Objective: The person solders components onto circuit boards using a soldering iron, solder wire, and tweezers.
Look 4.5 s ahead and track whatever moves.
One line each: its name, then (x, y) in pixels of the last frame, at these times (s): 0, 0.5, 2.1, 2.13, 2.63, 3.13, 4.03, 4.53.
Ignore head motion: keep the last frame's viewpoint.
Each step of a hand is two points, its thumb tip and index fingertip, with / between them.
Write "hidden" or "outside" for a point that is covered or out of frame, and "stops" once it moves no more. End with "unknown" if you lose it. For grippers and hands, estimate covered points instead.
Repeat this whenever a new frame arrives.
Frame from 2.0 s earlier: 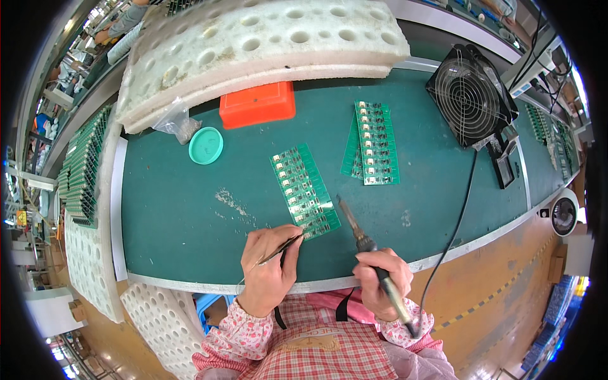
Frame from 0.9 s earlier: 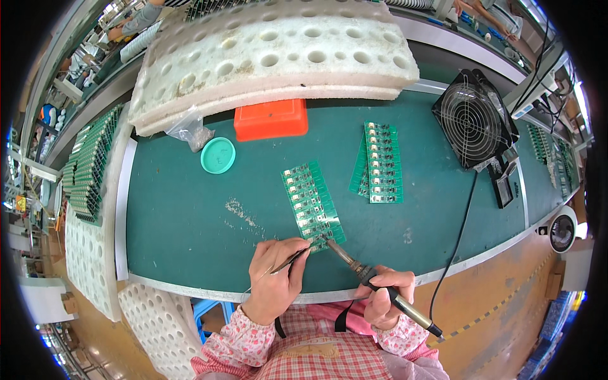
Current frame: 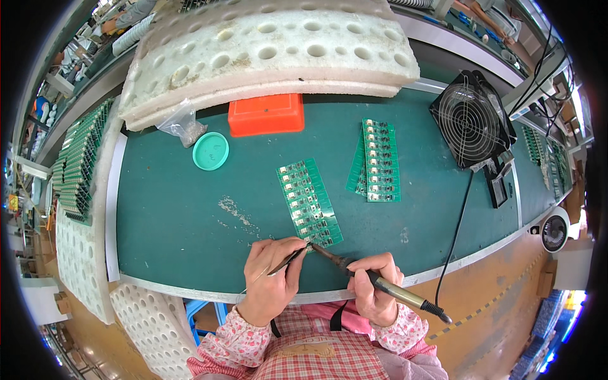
soldering iron: (373, 278) (363, 291) (385, 286) stops
black tweezers: (287, 260) (285, 261) (282, 261) (282, 261) (247, 255) stops
thin solder wire: (260, 275) (259, 276) (257, 276) (257, 276) (227, 267) (225, 275) stops
left hand: (298, 253)/(303, 245) (298, 253)/(302, 243) (295, 254)/(299, 247) (295, 254)/(299, 247) (262, 253)/(263, 246) (259, 255)/(260, 249) stops
right hand: (354, 268)/(356, 264) (342, 281)/(349, 276) (367, 278)/(368, 274) (368, 278)/(369, 274) (362, 282)/(369, 275) (368, 282)/(374, 273) stops

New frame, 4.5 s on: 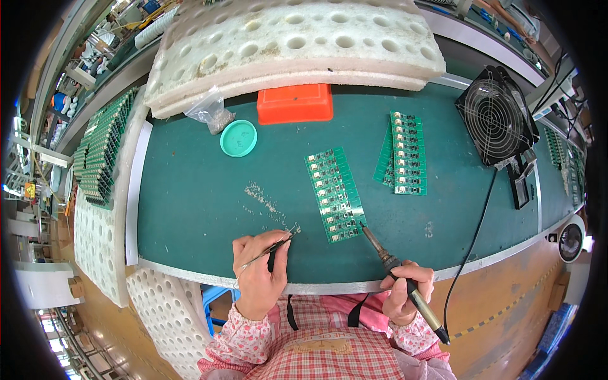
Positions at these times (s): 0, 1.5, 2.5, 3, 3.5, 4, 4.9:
soldering iron: (406, 281) hidden hidden hidden hidden hidden (372, 248)
black tweezers: (272, 247) (307, 258) (306, 259) (307, 258) (311, 259) (312, 258) (269, 240)
thin solder wire: (247, 264) (282, 269) (281, 270) (282, 270) (285, 271) (286, 270) (245, 253)
left hand: (285, 243)/(285, 239) (321, 249)/(327, 241) (322, 250)/(326, 241) (321, 249)/(326, 241) (322, 251)/(328, 241) (324, 251)/(328, 242) (284, 241)/(283, 233)
right hand: (394, 277)/(398, 269) (389, 277)/(395, 270) (391, 293)/(397, 280) (389, 289)/(394, 280) (363, 284)/(370, 279) (363, 289)/(365, 287) (355, 252)/(360, 231)

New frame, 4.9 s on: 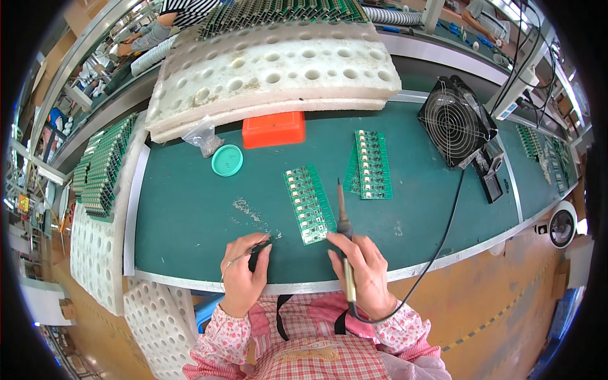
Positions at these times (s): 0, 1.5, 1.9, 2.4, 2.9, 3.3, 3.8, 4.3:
soldering iron: (346, 249) (378, 257) (388, 269) (398, 293) (386, 291) (380, 297) (385, 302) (390, 288)
black tweezers: (255, 248) (276, 176) stops
thin solder wire: (234, 260) (296, 271) (285, 281) (294, 277) (296, 277) (299, 277) (295, 278) (293, 275)
green circuit board panel: (310, 203) (323, 212) stops
left hand: (268, 249)/(266, 241) (324, 263)/(315, 260) (328, 286)/(314, 286) (333, 268)/(325, 269) (334, 268)/(328, 267) (334, 268)/(327, 268) (333, 269)/(326, 267) (333, 266)/(328, 263)
right hand: (332, 256)/(332, 234) (361, 268)/(359, 254) (374, 283)/(368, 272) (386, 284)/(394, 279) (371, 284)/(377, 280) (368, 288)/(368, 286) (370, 293)/(369, 292) (375, 280)/(380, 279)

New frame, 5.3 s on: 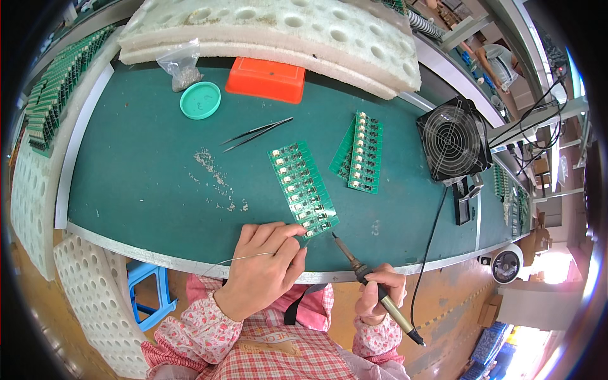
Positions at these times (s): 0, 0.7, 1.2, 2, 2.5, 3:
soldering iron: (376, 287) (374, 286) (364, 285) (379, 286) (384, 272) (362, 280)
right hand: (363, 280)/(371, 276) (356, 272)/(363, 270) (343, 272)/(352, 270) (364, 274)/(368, 273) (372, 261)/(374, 261) (343, 266)/(350, 265)

